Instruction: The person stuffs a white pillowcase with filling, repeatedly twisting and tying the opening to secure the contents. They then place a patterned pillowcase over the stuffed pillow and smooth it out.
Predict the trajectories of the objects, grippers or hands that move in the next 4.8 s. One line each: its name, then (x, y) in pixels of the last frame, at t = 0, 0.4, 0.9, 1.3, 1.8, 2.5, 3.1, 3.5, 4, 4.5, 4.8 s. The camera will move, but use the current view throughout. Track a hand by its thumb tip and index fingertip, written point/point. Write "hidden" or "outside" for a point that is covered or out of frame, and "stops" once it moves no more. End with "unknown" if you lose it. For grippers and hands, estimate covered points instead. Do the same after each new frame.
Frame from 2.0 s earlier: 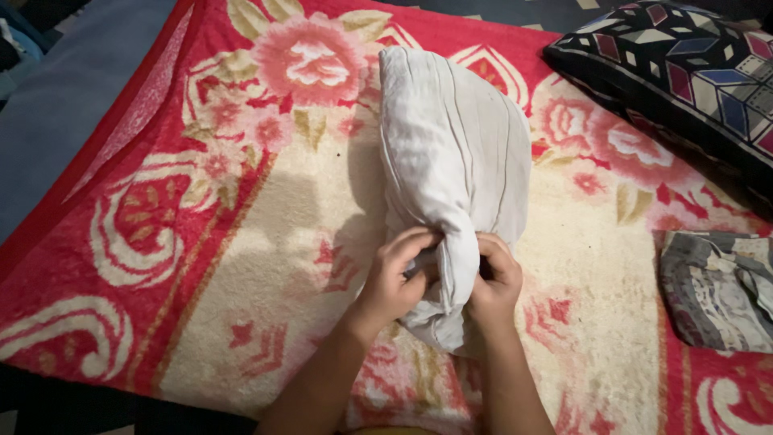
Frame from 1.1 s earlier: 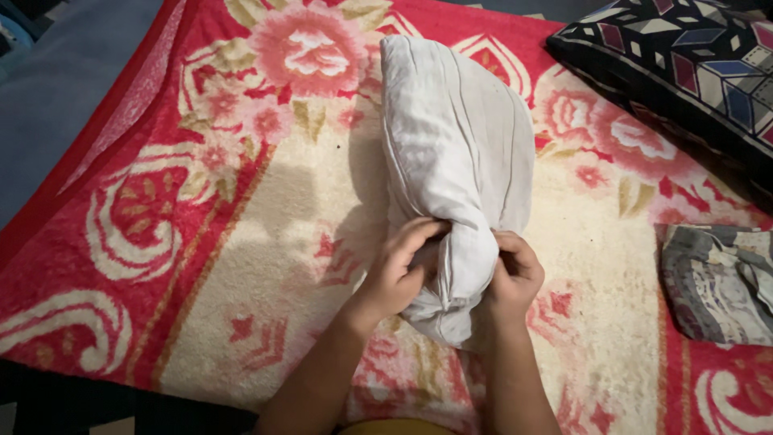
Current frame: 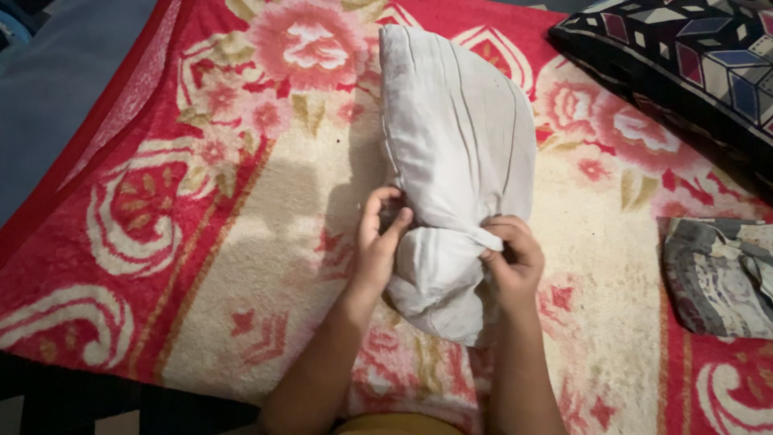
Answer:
white striped pillow: (457, 184) (461, 181) (470, 182) (452, 188) (454, 188) (441, 196) (434, 200) (464, 194) (447, 202) (437, 208) (460, 217)
left hand: (411, 212)/(407, 195) (431, 238)/(435, 218) (444, 267)/(449, 261) (415, 216)/(413, 190) (419, 227)/(427, 214) (405, 202)/(400, 187) (416, 223)/(422, 209) (434, 241)/(437, 246) (422, 215)/(416, 189) (428, 233)/(431, 226) (430, 258)/(440, 246)
right hand: (480, 249)/(483, 236) (452, 256)/(455, 216) (502, 226)/(510, 219) (457, 255)/(457, 250) (444, 234)/(449, 220) (483, 241)/(463, 245) (429, 238)/(438, 230) (494, 213)/(496, 203) (461, 223)/(465, 227) (450, 230)/(448, 218) (497, 218)/(498, 210)

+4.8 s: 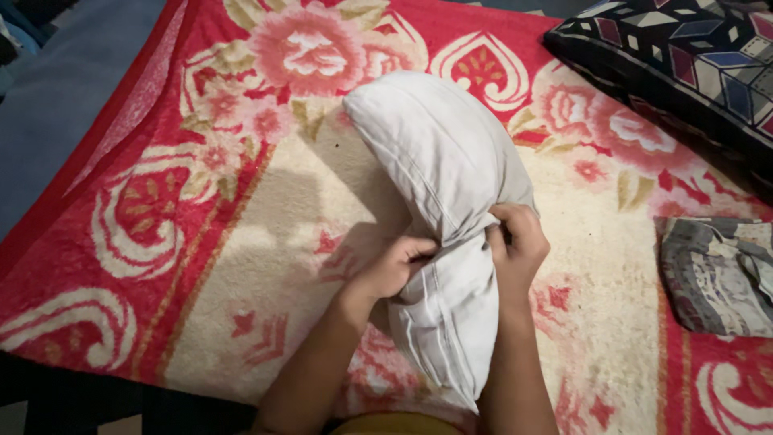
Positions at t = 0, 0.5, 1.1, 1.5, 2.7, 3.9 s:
white striped pillow: (457, 220) (425, 221) (424, 226) (431, 209) (498, 221) (467, 230)
left hand: (428, 261)/(438, 249) (406, 211)/(400, 194) (407, 220)/(411, 208) (390, 187)/(388, 173) (523, 200)/(515, 187) (484, 155)/(488, 155)
right hand: (492, 221)/(493, 213) (433, 244)/(435, 244) (441, 192)/(439, 177) (461, 178)/(462, 168) (560, 141)/(569, 136) (531, 150)/(537, 141)

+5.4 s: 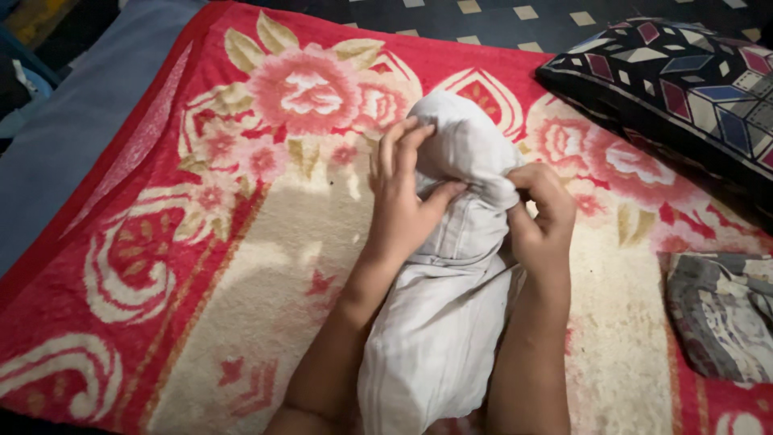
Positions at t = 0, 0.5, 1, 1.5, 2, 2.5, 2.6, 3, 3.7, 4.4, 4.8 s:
white striped pillow: (453, 268) (453, 271) (462, 281) (453, 270) (450, 277) (451, 272) (449, 273) (452, 274) (459, 274) stops
left hand: (453, 181)/(427, 137) (444, 186)/(446, 165) (490, 237)/(485, 223) (482, 197)/(466, 172) (481, 222)/(472, 208) (452, 193)/(454, 163) (444, 197)/(456, 163) (459, 196)/(470, 171) (479, 214)/(482, 206) (462, 199)/(469, 190) (458, 199)/(463, 188)
right hand: (504, 192)/(506, 184) (491, 200)/(500, 164) (545, 179)/(550, 172) (536, 190)/(536, 170) (503, 189)/(509, 181) (512, 198)/(528, 194) (497, 206)/(502, 195) (491, 207)/(503, 167) (537, 196)/(531, 183) (493, 207)/(496, 192) (538, 195)/(540, 189)

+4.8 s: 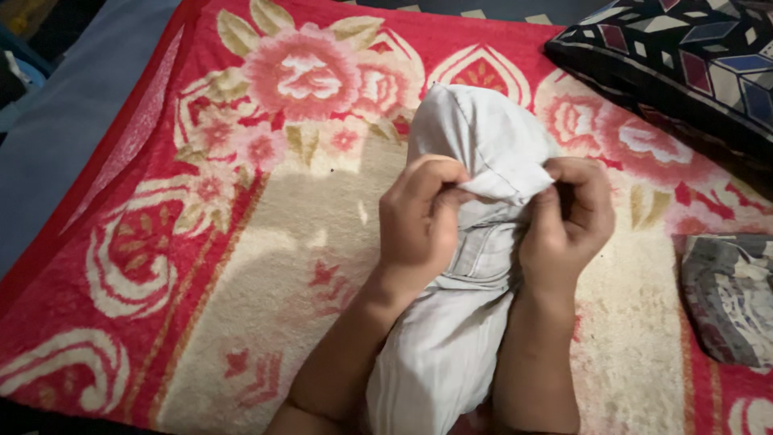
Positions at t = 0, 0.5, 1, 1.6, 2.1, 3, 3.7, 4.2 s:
white striped pillow: (465, 268) (447, 264) (456, 266) (469, 268) (465, 272) (446, 261) (477, 257) (414, 236)
left hand: (459, 186)/(464, 175) (446, 169)/(443, 130) (452, 179)/(457, 151) (456, 192)/(466, 179) (459, 199)/(466, 188) (428, 167)/(432, 132) (477, 200)/(486, 191) (365, 207)/(365, 195)
right hand: (545, 179)/(547, 173) (479, 209)/(483, 203) (494, 187)/(525, 153) (561, 185)/(559, 181) (502, 221)/(515, 186) (501, 177)/(516, 137) (576, 152)/(574, 149) (626, 143)/(612, 120)

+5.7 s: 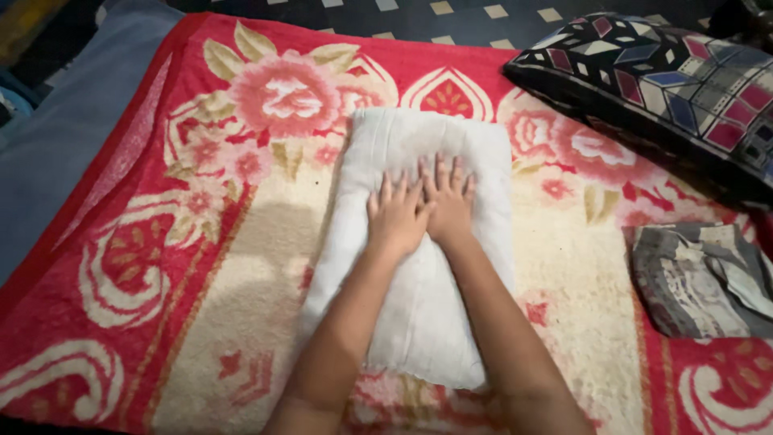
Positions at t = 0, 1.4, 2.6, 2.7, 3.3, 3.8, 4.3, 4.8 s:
grey patterned pillowcase: (703, 280) (613, 193) (485, 238) (476, 242) (482, 162) (414, 274) (423, 278) (426, 307)
left hand: (438, 203)/(423, 171) (308, 300)/(313, 292) (408, 214)/(382, 191) (408, 205)/(382, 182) (380, 89)/(364, 91) (338, 318)/(340, 309) (387, 179)/(369, 140) (368, 231)/(381, 227)
right hand: (413, 198)/(422, 163) (617, 248)/(612, 228) (606, 298)/(599, 294) (608, 266)/(643, 263) (587, 147)/(590, 140) (475, 297)/(504, 233) outside (493, 260)/(488, 208)

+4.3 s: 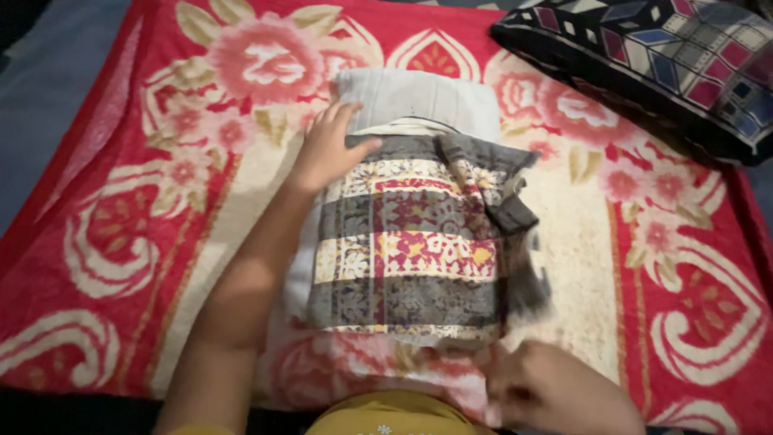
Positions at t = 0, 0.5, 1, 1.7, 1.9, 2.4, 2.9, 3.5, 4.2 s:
grey patterned pillowcase: (417, 236) (420, 258) (397, 254) (402, 301) (391, 322) (335, 151) (400, 10) (434, 2) (408, 50)
left hand: (377, 144)/(358, 103) (360, 191)/(373, 188) (355, 143)/(356, 117) (314, 232)/(334, 238) (330, 296)/(336, 286) unknown
right hand: (489, 421)/(510, 410) (483, 223)/(478, 171) (462, 299)/(426, 233) (533, 311)/(516, 313) (486, 311)/(499, 318) (457, 20)/(480, 5) outside (534, 20)/outside (477, 115)/(485, 103)

